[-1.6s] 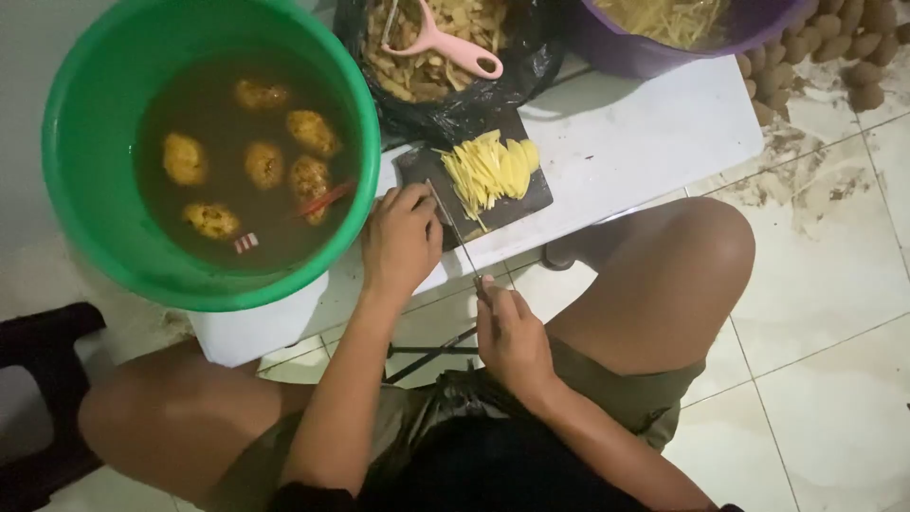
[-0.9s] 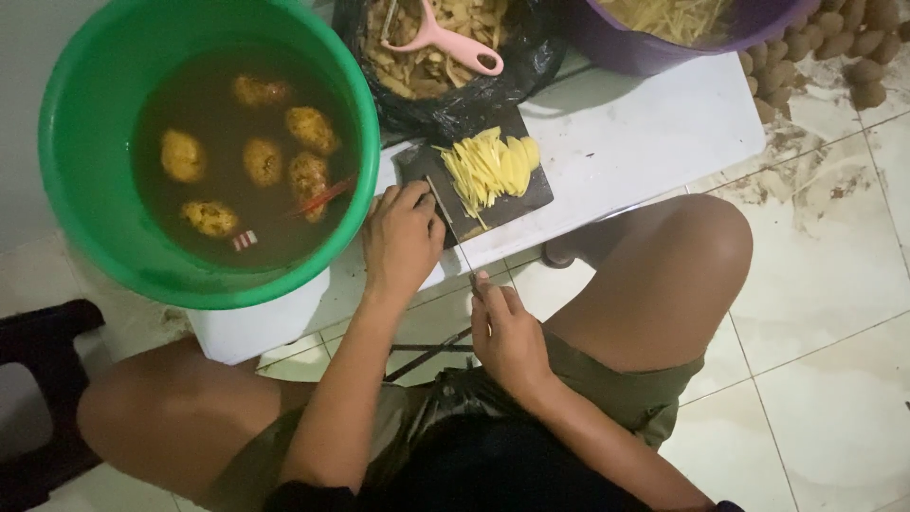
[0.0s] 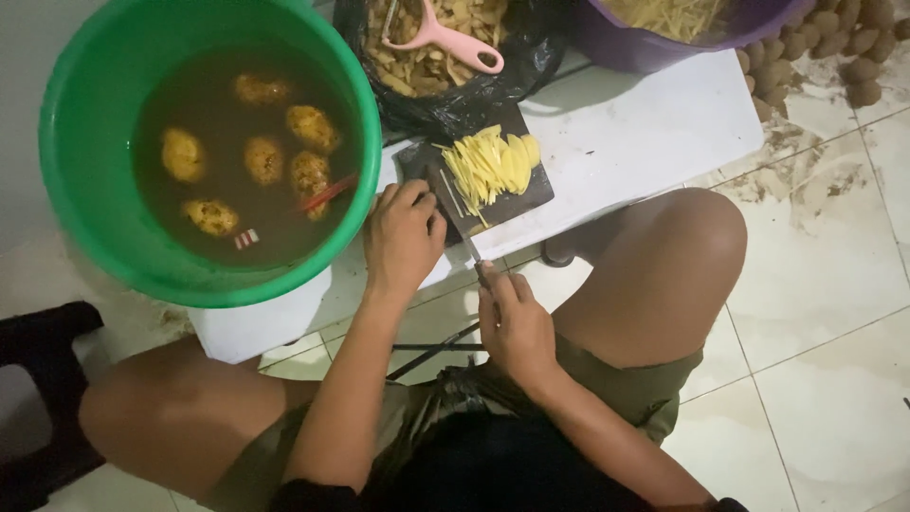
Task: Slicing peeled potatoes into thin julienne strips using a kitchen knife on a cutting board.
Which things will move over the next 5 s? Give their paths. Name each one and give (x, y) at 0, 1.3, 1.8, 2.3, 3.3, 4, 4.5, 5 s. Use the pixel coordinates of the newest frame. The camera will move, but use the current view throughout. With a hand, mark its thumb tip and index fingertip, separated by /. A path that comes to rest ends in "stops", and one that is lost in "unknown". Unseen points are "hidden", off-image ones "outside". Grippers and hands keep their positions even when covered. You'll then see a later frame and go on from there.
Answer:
kitchen knife: (471, 247) hidden (416, 205) (466, 248) (459, 242) (462, 249) (476, 243) (462, 250)
left hand: (432, 209)/(436, 202) (411, 199)/(399, 207) (440, 206)/(439, 204) (441, 211)/(437, 217) (430, 209)/(433, 203) stops

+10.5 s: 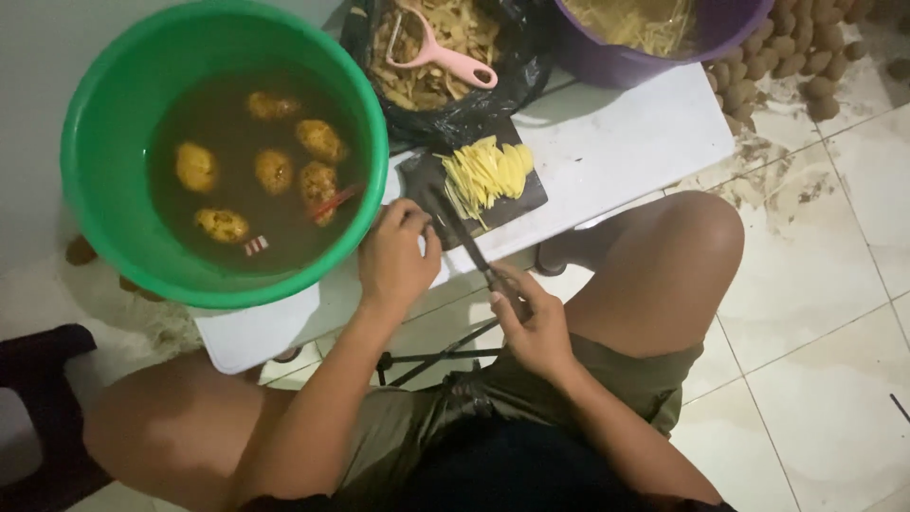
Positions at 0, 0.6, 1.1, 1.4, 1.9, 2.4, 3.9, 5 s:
kitchen knife: (475, 253) (487, 248) (548, 222) (564, 212) (554, 217) (550, 217) (481, 244) (494, 237)
thin potato slice: hidden hidden hidden hidden hidden (502, 172) (432, 202) (436, 201)
pile of julienned potato strips: (473, 178) (479, 170) (496, 164) (508, 160) (508, 160) (508, 160) (508, 160) (484, 168)
left hand: (429, 233)/(429, 224) (440, 242)/(459, 206) (462, 195)/(468, 176) (493, 178)/(505, 163) (503, 182)/(504, 153) (511, 178)/(513, 171) (431, 199)/(431, 194) (457, 217)/(462, 198)
right hand: (494, 295)/(493, 261) (503, 292)/(494, 266) (553, 269)/(561, 233) (567, 264)/(575, 232) (563, 267)/(568, 236) (560, 267)/(564, 235) (498, 294)/(497, 259) (510, 284)/(512, 249)

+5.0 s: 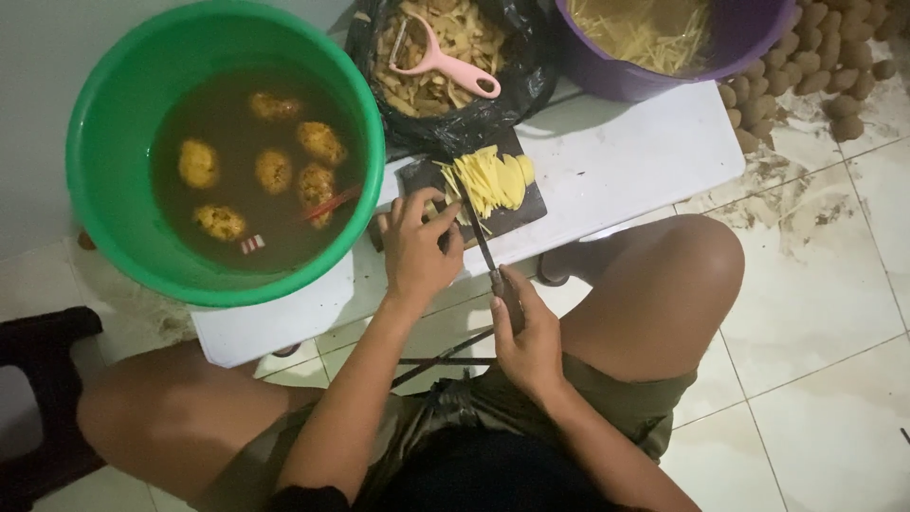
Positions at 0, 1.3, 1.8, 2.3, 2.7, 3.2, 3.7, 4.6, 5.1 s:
kitchen knife: (485, 250) (464, 262) (462, 261) (471, 269) (463, 265) (461, 263) (471, 262) (457, 262) (467, 255)
left hand: (451, 227)/(457, 209) (428, 224)/(431, 214) stops
right hand: (499, 299)/(502, 264) (480, 312)/(476, 291) (479, 311)/(475, 292) (486, 320)/(483, 296) (479, 318)/(476, 295) (476, 312)/(471, 294) (483, 315)/(480, 294) (472, 314)/(469, 293) (480, 307)/(478, 284)

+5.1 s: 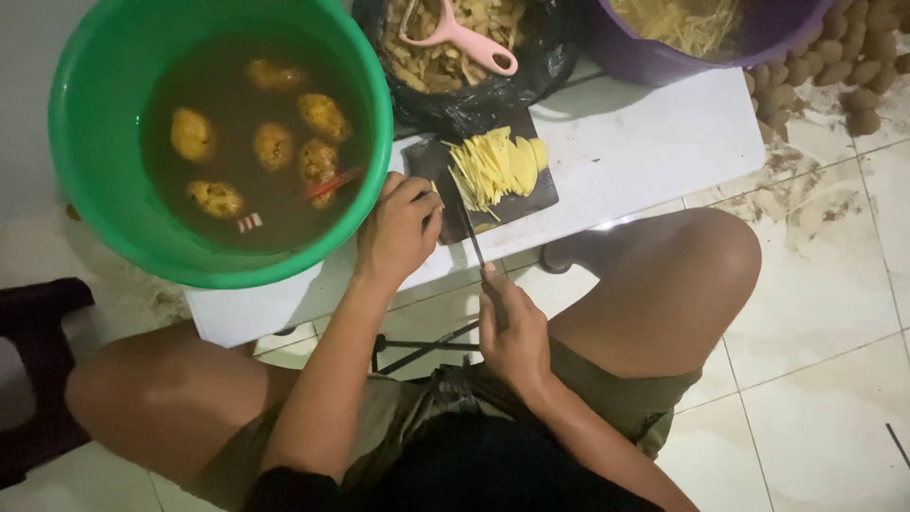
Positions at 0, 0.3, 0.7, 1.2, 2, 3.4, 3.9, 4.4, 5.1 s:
kitchen knife: (476, 246) (466, 254) (465, 254) (466, 252) (464, 255) (468, 254) (478, 248) (493, 244) (635, 212)
left hand: (439, 209)/(439, 205) (436, 210)/(436, 202) (434, 212)/(437, 199) (434, 209)/(437, 202) (429, 213)/(434, 209) (429, 221)/(427, 205) (434, 236)/(453, 204) (425, 232)/(432, 159) (532, 205)/(533, 182)
right hand: (487, 300)/(487, 276) (479, 309)/(478, 283) (480, 308)/(476, 283) (480, 307)/(478, 280) (476, 308)/(474, 284) (484, 305)/(479, 277) (495, 294)/(481, 266) (506, 296)/(508, 259) (632, 267)/(638, 234)

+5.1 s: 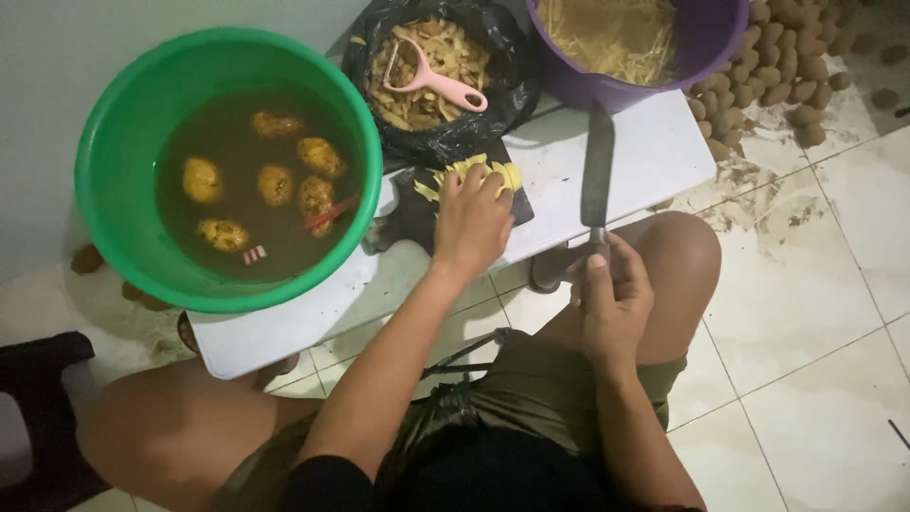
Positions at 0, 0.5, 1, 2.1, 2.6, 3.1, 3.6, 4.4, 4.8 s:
kitchen knife: (596, 210) (580, 213) (512, 234) (474, 247) (470, 247) (467, 256) (469, 257) (467, 257) (463, 261)
oval potato slice: hidden hidden (437, 226) (425, 230) (416, 211) (416, 215) (418, 217) (433, 228) (432, 226)
left hand: (509, 216)/(508, 197) (502, 199)/(510, 190) (411, 229)/(429, 207) (406, 217)/(412, 207) (393, 216)/(392, 207) (420, 231)/(409, 206) (420, 238)/(409, 218) (438, 238)/(434, 219) (423, 227)/(428, 226)
right hand: (599, 259)/(601, 230) (586, 260)/(588, 231) (535, 278)/(530, 249) (488, 290)/(493, 259) (488, 292)/(491, 261) (483, 298)/(485, 268) (483, 301)/(486, 272) (481, 300)/(486, 272) (475, 309)/(478, 274)

